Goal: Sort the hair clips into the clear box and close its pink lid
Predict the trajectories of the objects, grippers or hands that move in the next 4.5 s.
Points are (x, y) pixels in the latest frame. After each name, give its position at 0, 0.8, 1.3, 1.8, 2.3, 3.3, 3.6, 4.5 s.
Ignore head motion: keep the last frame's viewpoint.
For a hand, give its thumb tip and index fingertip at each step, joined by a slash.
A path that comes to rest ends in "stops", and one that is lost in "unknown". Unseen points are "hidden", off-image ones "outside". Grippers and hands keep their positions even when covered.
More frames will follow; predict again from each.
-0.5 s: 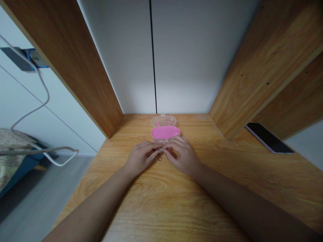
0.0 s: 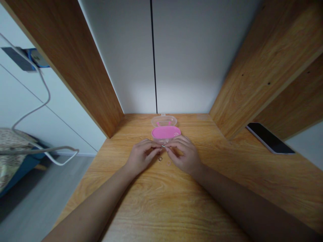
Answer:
small pale ring-shaped hair clip: (164, 147) (165, 146) (167, 146) (167, 143) (172, 146) (166, 144) (165, 145) (163, 147)
right hand: (167, 148)/(166, 148) (168, 149)/(167, 150) (169, 149)/(168, 149) (170, 146)/(169, 147) (174, 145)/(167, 142) (168, 147)/(165, 150) (166, 150)/(163, 151) (166, 150)/(161, 149)

